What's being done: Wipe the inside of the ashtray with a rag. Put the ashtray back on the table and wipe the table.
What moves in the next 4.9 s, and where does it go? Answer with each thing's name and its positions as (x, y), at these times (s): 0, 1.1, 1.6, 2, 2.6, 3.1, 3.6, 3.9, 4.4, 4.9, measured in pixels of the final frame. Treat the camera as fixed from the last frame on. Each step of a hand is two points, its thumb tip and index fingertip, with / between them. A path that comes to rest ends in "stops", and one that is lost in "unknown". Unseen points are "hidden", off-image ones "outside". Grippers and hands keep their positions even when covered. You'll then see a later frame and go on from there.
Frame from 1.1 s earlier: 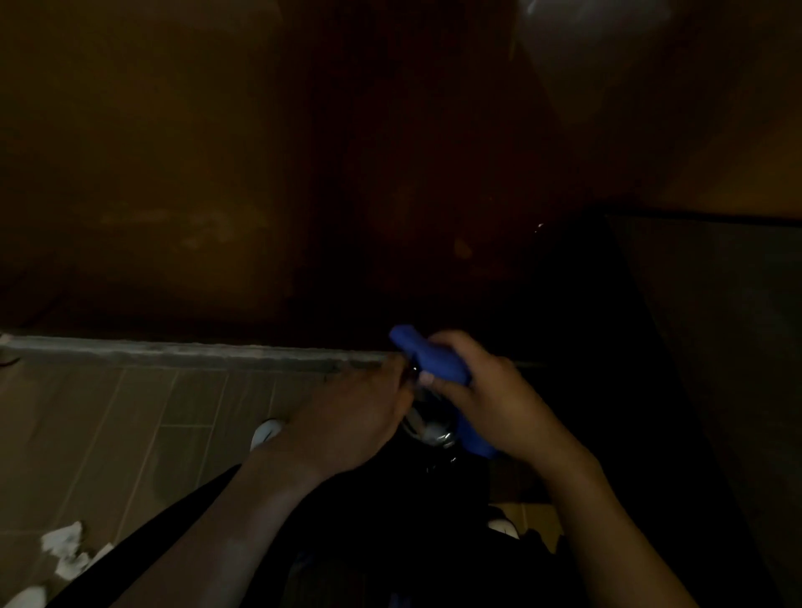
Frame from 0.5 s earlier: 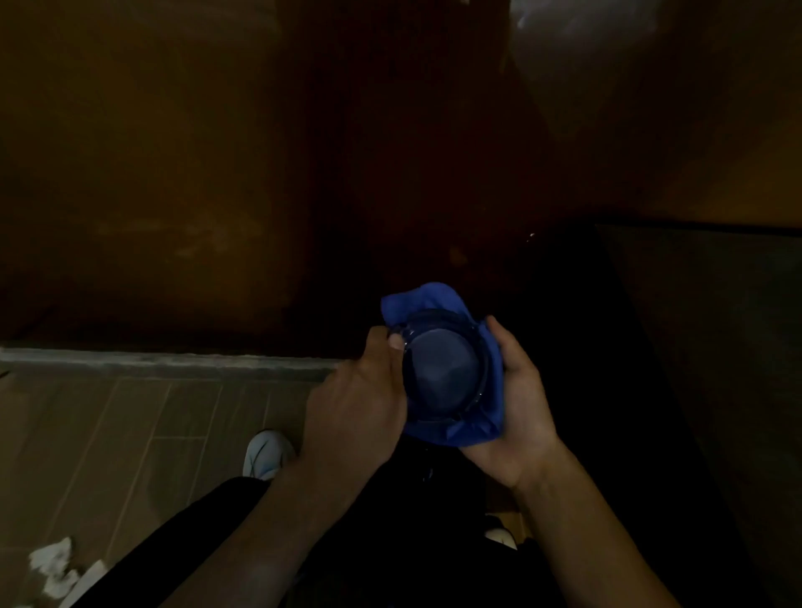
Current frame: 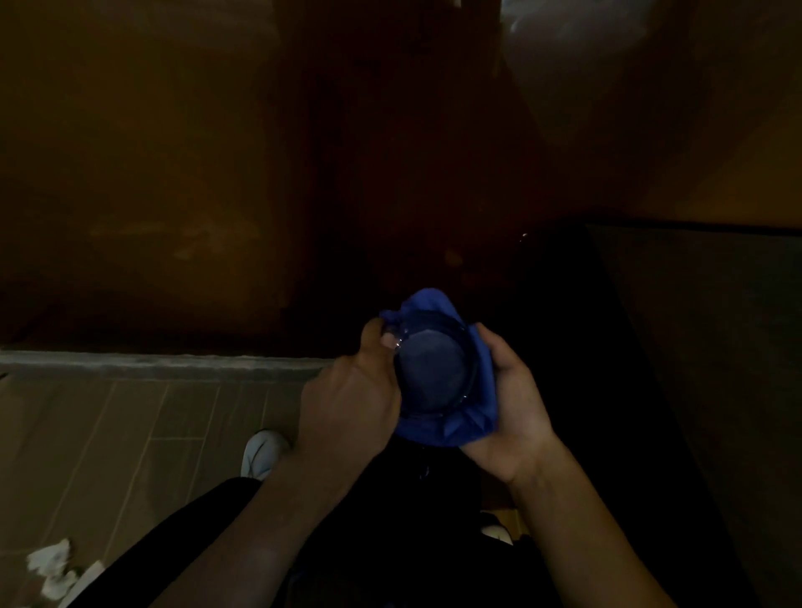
round glass ashtray: (431, 364) (770, 440) outside outside stops
blue rag: (441, 372) outside outside outside outside outside (457, 561) (422, 513) (451, 490) outside
left hand: (390, 336)/(381, 309) (759, 390)/(706, 376) (786, 436)/(740, 389) outside outside (547, 583)/(576, 574) (374, 492)/(380, 473) (377, 454)/(385, 446) (391, 469)/(409, 461) (479, 473)/(509, 399)
right hand: (472, 325)/(421, 329) outside outside outside outside/(711, 553) outside (569, 530)/(545, 496) (523, 468)/(509, 444) (533, 466)/(521, 449) outside

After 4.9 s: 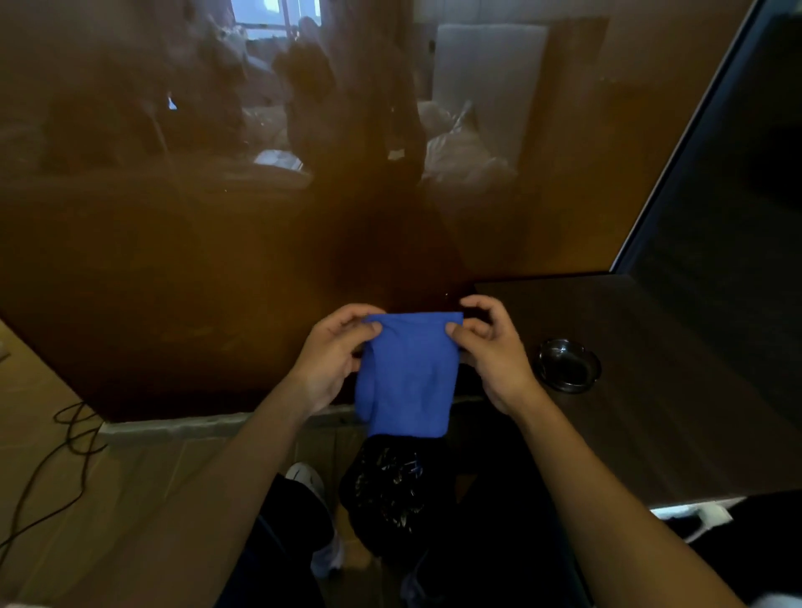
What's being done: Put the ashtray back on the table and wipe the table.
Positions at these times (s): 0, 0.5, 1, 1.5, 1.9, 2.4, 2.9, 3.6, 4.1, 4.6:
round glass ashtray: (568, 366) (568, 366) (568, 366) (568, 366) (568, 366) (568, 366) (568, 366) (572, 351) (594, 312) (629, 280)
blue rag: (410, 374) (403, 417) (413, 424) (421, 377) (431, 394) (548, 409) (595, 429) (628, 411) (635, 364) (647, 318)
left hand: (378, 325)/(384, 312) (389, 409)/(395, 395) (395, 398)/(393, 384) (371, 373)/(391, 362) (402, 378)/(396, 371) (515, 407)/(504, 383) (555, 391)/(541, 374) (575, 375)/(542, 325) (592, 331)/(571, 291) (622, 296)/(607, 265)
right hand: (448, 326)/(456, 308) (435, 402)/(423, 408) (437, 401)/(425, 405) (466, 357)/(453, 352) (451, 381)/(458, 370) (579, 398)/(587, 375) (607, 431)/(632, 424) (606, 409)/(622, 383) (610, 361)/(636, 342) (622, 313)/(654, 306)

